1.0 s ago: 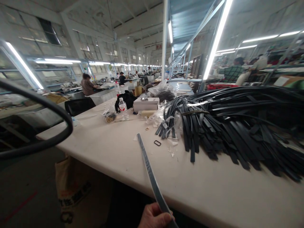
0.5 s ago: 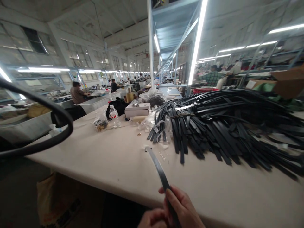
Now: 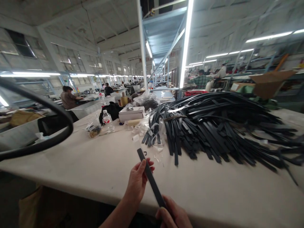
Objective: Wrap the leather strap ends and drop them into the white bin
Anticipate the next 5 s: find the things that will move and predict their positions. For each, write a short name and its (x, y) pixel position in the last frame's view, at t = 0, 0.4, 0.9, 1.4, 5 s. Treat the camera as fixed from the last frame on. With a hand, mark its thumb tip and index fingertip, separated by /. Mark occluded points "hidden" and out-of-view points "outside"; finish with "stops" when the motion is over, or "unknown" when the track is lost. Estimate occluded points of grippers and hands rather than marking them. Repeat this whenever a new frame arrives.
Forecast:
black leather strap: (152, 181) (157, 180) (161, 188) (170, 194) hidden
left hand: (145, 159)/(148, 159) (160, 181)/(162, 177) (155, 173)/(156, 170) (167, 180)/(168, 180) (154, 145)/(157, 147)
right hand: (160, 206)/(155, 206) (161, 190)/(160, 202) (164, 196)/(162, 205) (175, 193)/(169, 180) unknown

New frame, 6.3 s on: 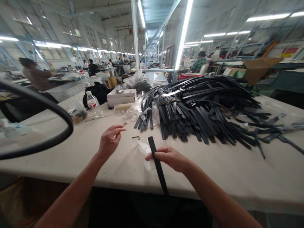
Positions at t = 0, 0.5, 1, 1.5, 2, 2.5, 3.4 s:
black leather strap: (159, 167) (160, 160) (165, 159) (172, 161) (163, 170) (160, 167) (117, 164)
clear plastic wrap piece: (144, 151) (150, 155) (156, 160) (156, 151) (148, 153) (152, 157) hidden
left hand: (122, 134)/(128, 134) (155, 173)/(155, 176) (161, 181)/(161, 183) (156, 167)/(154, 169) (151, 154)/(151, 155) (154, 159)/(156, 160) (124, 169)/(128, 166)
right hand: (155, 154)/(148, 159) (157, 142)/(151, 143) (162, 139)/(155, 139) (172, 139)/(166, 139) (164, 175)/(165, 185) (164, 171)/(160, 175) (139, 179)/(137, 162)

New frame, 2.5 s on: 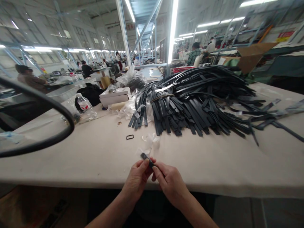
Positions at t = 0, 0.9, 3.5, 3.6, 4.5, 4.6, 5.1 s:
black leather strap: (151, 164) (109, 165) (127, 170) (131, 173) (216, 209) (215, 226) outside
left hand: (145, 157)/(148, 157) (115, 169)/(120, 165) (144, 187)/(147, 187) (141, 184)/(144, 184) unknown
right hand: (155, 168)/(153, 172) (131, 178)/(130, 161) unknown

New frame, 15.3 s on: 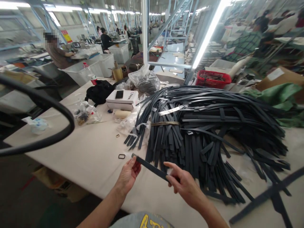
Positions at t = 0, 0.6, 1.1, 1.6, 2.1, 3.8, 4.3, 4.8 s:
black leather strap: (152, 168) (137, 174) (136, 182) (137, 184) (132, 185) (102, 181) (110, 182) (120, 189)
clear plastic wrap strip: (131, 158) (126, 164) (128, 168) (114, 168) (115, 166) (84, 197) (95, 191) (94, 188)
left hand: (138, 158)/(137, 159) (132, 170)/(132, 173) (130, 177)/(133, 172) (124, 180)/(128, 165) (125, 173)/(127, 173) (119, 184)/(117, 186) (123, 188)/(124, 191) (122, 188)/(126, 193)
right hand: (166, 175)/(162, 164) (148, 176)/(148, 182) (145, 182)/(149, 190) (148, 186)/(152, 195) (144, 198)/(146, 208) unknown

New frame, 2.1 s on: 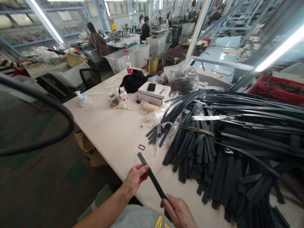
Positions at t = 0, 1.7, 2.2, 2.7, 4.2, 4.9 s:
black leather strap: (155, 182) (125, 162) (131, 166) (142, 177) (141, 165) (148, 160)
clear plastic wrap strip: (140, 156) (106, 169) (116, 168) (117, 167) (117, 126) hidden
left hand: (149, 166)/(149, 167) (137, 172)/(135, 173) (141, 177)/(140, 180) (142, 179)/(143, 183) (144, 166)/(143, 170) (152, 171)/(151, 173)

